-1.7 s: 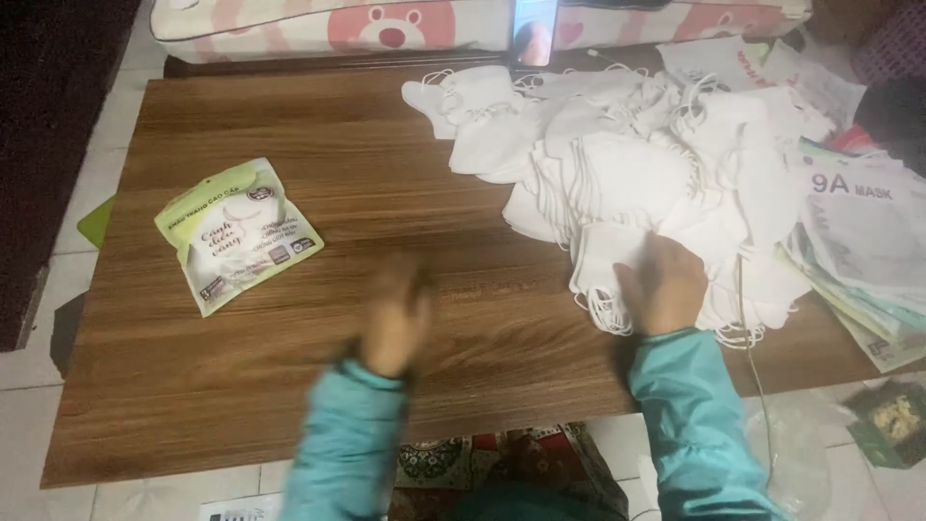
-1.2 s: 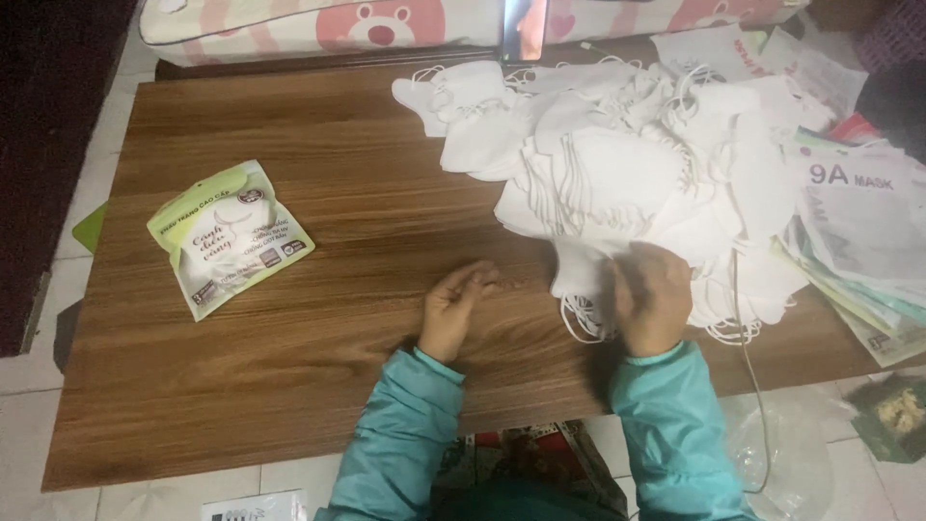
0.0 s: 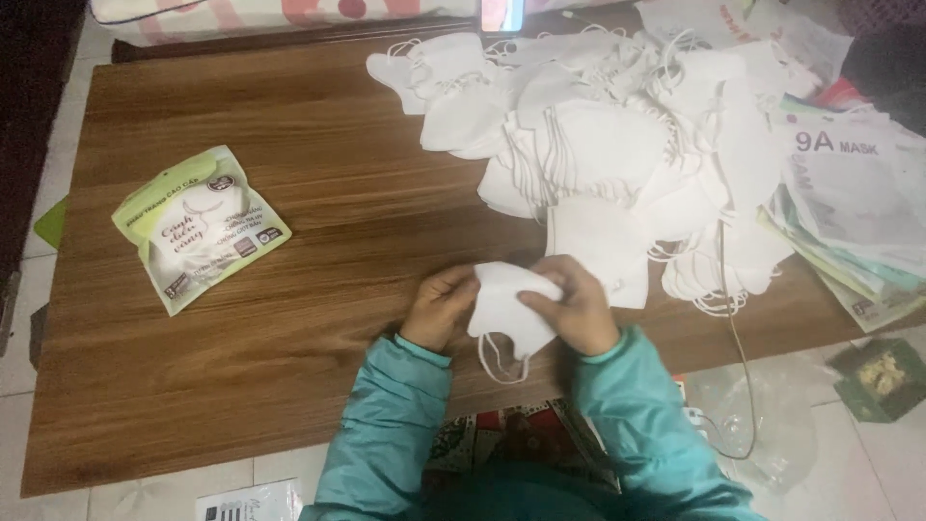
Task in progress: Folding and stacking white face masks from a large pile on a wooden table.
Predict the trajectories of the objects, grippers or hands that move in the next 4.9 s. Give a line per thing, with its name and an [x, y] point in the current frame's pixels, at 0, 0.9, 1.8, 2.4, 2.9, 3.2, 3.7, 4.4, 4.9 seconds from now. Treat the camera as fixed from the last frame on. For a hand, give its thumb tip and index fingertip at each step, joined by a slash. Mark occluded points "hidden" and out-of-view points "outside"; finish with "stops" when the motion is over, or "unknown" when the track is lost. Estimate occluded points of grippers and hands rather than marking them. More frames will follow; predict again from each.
stack of white face masks: [511, 305] [501, 295] [497, 297] [501, 296] [495, 294] [496, 298] [498, 300] [497, 288] [499, 288]
white face mask: [590, 239] [581, 243] [504, 297] [504, 296] [496, 294] hidden hidden hidden hidden
white face mask: hidden hidden [588, 233] [569, 253] [592, 275] [513, 302] [503, 302] [499, 287] [500, 287]
left hand: [474, 283]/[483, 272] [461, 268]/[472, 264] [460, 268]/[471, 263] [455, 266]/[466, 261] [454, 267]/[465, 261] [460, 269]/[468, 264] [464, 269]/[475, 266] [449, 260]/[455, 255] [454, 261]/[461, 256]
right hand: [515, 299]/[531, 268] [602, 235]/[612, 226] [520, 274]/[525, 267] [566, 253]/[594, 223] [630, 246]/[636, 235] [519, 274]/[524, 266] [511, 270]/[515, 265] [590, 247]/[591, 227] [598, 240]/[601, 223]

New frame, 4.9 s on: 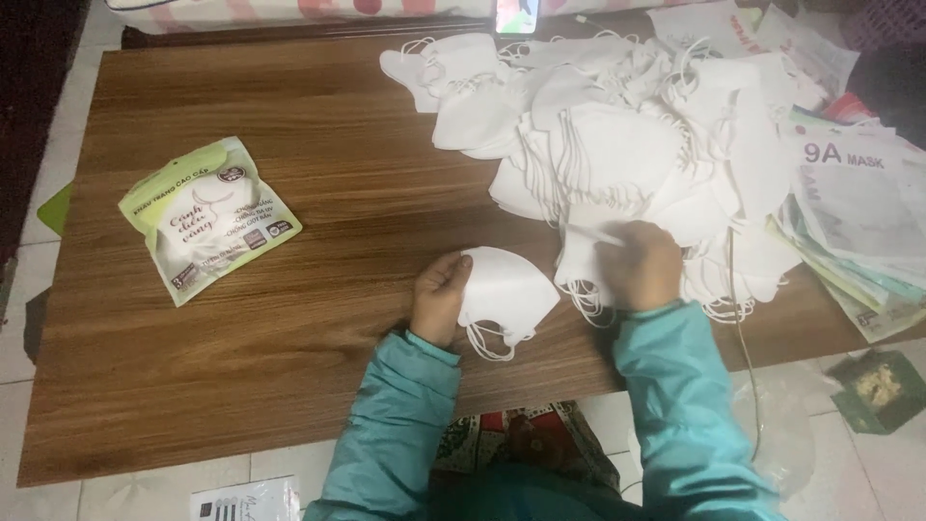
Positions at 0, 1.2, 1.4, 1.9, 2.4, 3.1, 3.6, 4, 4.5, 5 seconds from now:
white face mask: [590, 252] [509, 293] [507, 291] [508, 292] hidden hidden hidden hidden hidden hidden
white face mask: hidden [607, 238] [586, 237] [599, 247] [514, 299] [508, 292] [507, 294] [486, 282] hidden hidden
white face mask: hidden hidden hidden hidden [604, 240] [604, 240] [588, 260] [548, 293] [509, 296] [509, 292]
right hand: [606, 245]/[610, 228] [516, 262]/[528, 251] [592, 229]/[613, 202] [640, 225]/[636, 216] [524, 271]/[527, 267] [590, 252]/[596, 245] [627, 254]/[625, 253] [562, 267]/[565, 253] [523, 272]/[529, 267] [574, 256]/[576, 252]

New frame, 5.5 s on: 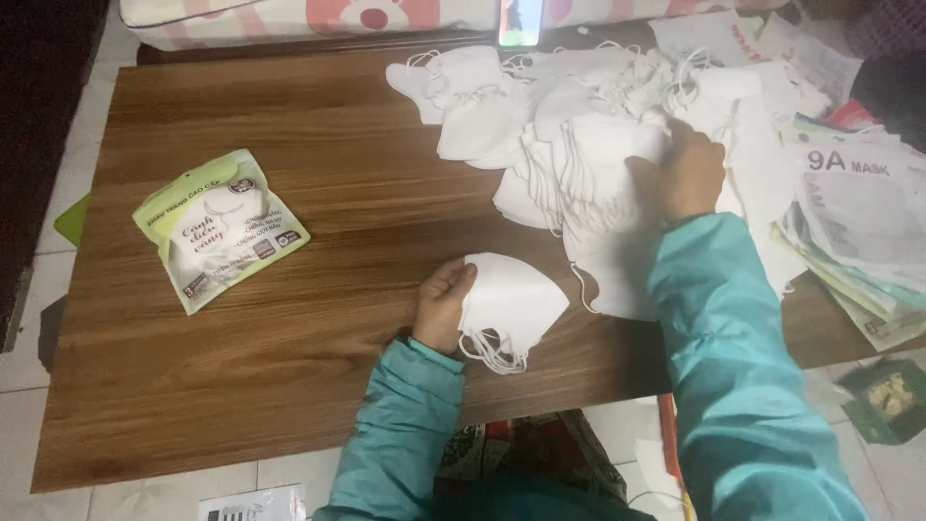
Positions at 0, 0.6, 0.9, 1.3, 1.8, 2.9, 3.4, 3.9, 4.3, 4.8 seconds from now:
white face mask: [619, 153] [591, 240] [522, 288] [511, 290] [513, 289] [514, 292] [513, 290] hidden hidden hidden
bunch of white face masks: [608, 159] [608, 159] [608, 159] [608, 159] [600, 156] [606, 244] [607, 236] stops
white face mask: hidden hidden hidden hidden hidden hidden [614, 255] [524, 298] stops
left hand: [469, 270]/[472, 263] [467, 264]/[471, 259] [469, 267]/[473, 261] [477, 269]/[477, 260] [473, 268]/[476, 260] [474, 269]/[476, 260] [476, 268]/[476, 259] [475, 269]/[481, 261] [482, 273]/[482, 261] [485, 279]/[495, 271]
right hand: [633, 165]/[670, 127] [603, 231]/[639, 219] [534, 282]/[548, 277] [520, 287]/[536, 281] [608, 165]/[647, 109] [643, 224]/[641, 228] [649, 236]/[655, 227] [544, 269]/[547, 260] [543, 272]/[544, 263] [618, 234]/[628, 218]

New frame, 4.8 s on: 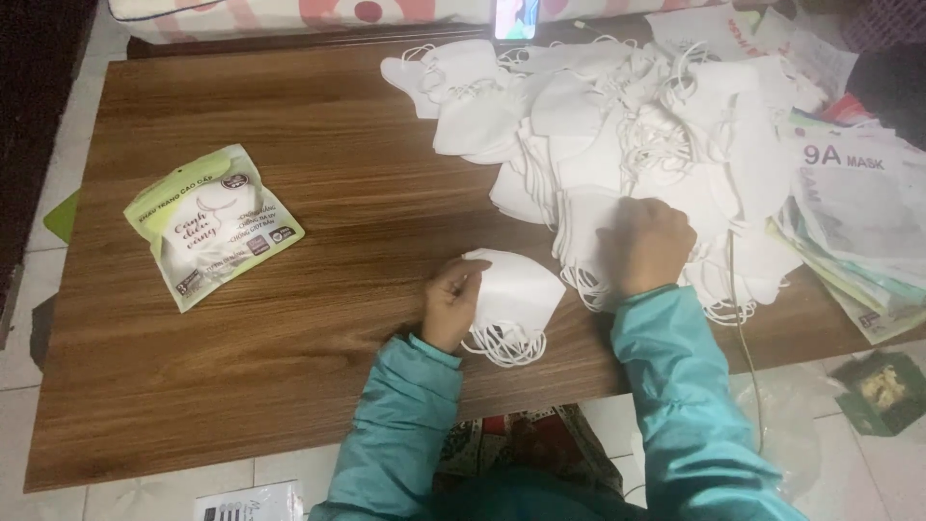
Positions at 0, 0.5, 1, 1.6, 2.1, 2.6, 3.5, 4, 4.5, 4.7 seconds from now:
white face mask: [599, 232] [594, 243] [528, 297] [519, 296] [518, 294] hidden hidden hidden hidden hidden
white face mask: hidden hidden [615, 226] [593, 226] [595, 238] [529, 299] [520, 293] [518, 290] [512, 290] hidden
white face mask: hidden hidden hidden hidden hidden [597, 220] [597, 220] [585, 222] [598, 258] [538, 298]
right hand: [612, 226]/[622, 209] [625, 225]/[623, 226] [536, 270]/[539, 258] [618, 218]/[617, 208] [618, 222]/[624, 207] [536, 266]/[540, 260] [581, 223]/[585, 205] [613, 206]/[611, 212] [622, 225]/[620, 209] [539, 265]/[538, 252]

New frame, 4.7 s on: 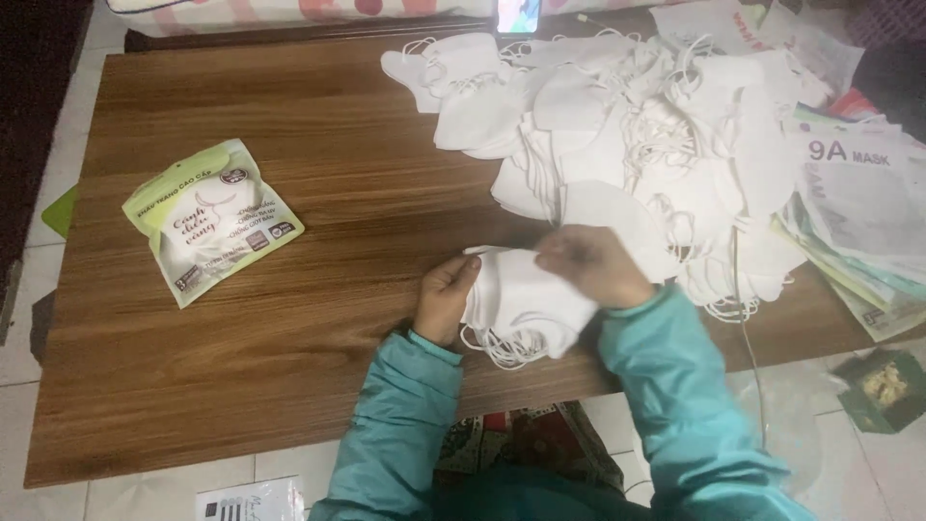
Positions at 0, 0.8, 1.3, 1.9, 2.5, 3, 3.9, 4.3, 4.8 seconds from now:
stack of white face masks: [508, 294] [517, 290] [509, 280] [512, 294] [518, 287] [517, 286] [502, 273] [512, 286] [610, 248]
white face mask: [541, 298] [522, 289] [512, 277] hidden hidden hidden hidden hidden hidden
white face mask: [611, 214] [586, 221] [596, 235] [526, 297] [522, 286] [521, 283] hidden hidden hidden
white face mask: hidden hidden hidden [609, 222] [585, 220] [608, 239] [531, 324] [400, 321] [454, 306]
left hand: [473, 263]/[482, 260] [470, 261]/[480, 260] [463, 259]/[470, 253] [477, 263]/[484, 263] [478, 263]/[480, 258] [481, 264]/[483, 257] [510, 322]/[504, 292] [337, 316]/[334, 299] [403, 289]/[400, 279]
right hand: [541, 264]/[540, 251] [593, 209]/[596, 199] [629, 209]/[633, 206] [526, 264]/[532, 257] [596, 214]/[607, 190] [640, 209]/[643, 204] [536, 299]/[541, 289] [500, 297]/[535, 239] [581, 252]/[622, 211]

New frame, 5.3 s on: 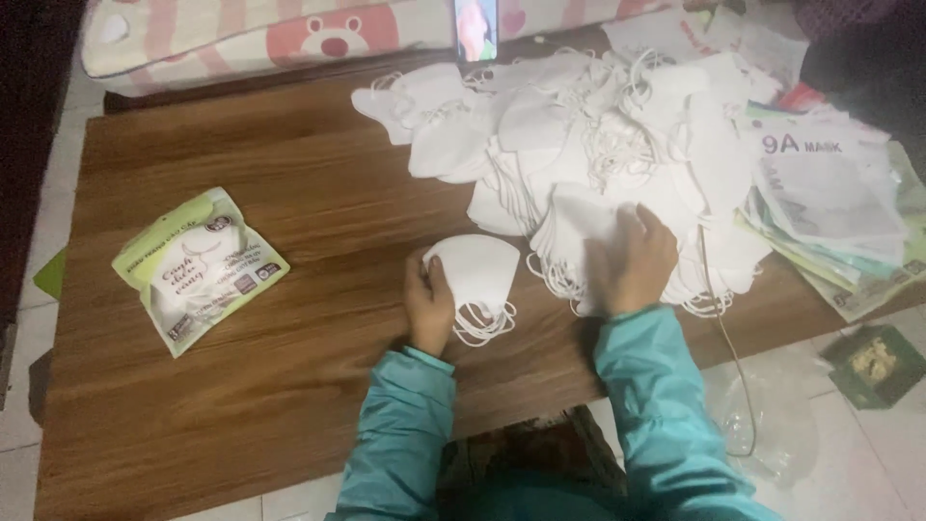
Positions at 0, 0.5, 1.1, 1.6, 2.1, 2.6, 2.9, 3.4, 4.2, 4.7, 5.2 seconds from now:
white face mask: [593, 229] [506, 285] [487, 283] [492, 279] [483, 279] hidden hidden hidden hidden hidden hidden
white face mask: hidden [600, 228] [600, 228] [586, 224] [570, 257] [489, 284] [491, 280] [488, 279] hidden hidden hidden
white face mask: hidden hidden hidden hidden hidden [599, 222] [582, 222] [586, 234] [490, 286] stops
left hand: [435, 260]/[435, 250] [450, 260]/[455, 255] [456, 264]/[460, 252] [451, 262]/[454, 241] [452, 259]/[462, 251] [456, 260]/[462, 260] [455, 258]/[458, 259] [452, 257]/[456, 258] [448, 257]/[461, 259] [449, 257]/[461, 259] [444, 255]/[456, 253]
right hand: [590, 247]/[623, 210] [527, 271]/[536, 255] [500, 268]/[511, 256] [589, 242]/[621, 201] [568, 256]/[588, 237] [510, 258]/[524, 240] [586, 245]/[620, 206] [616, 220]/[622, 220] [507, 263]/[513, 255] [510, 257]/[514, 249] [583, 235]/[606, 209]

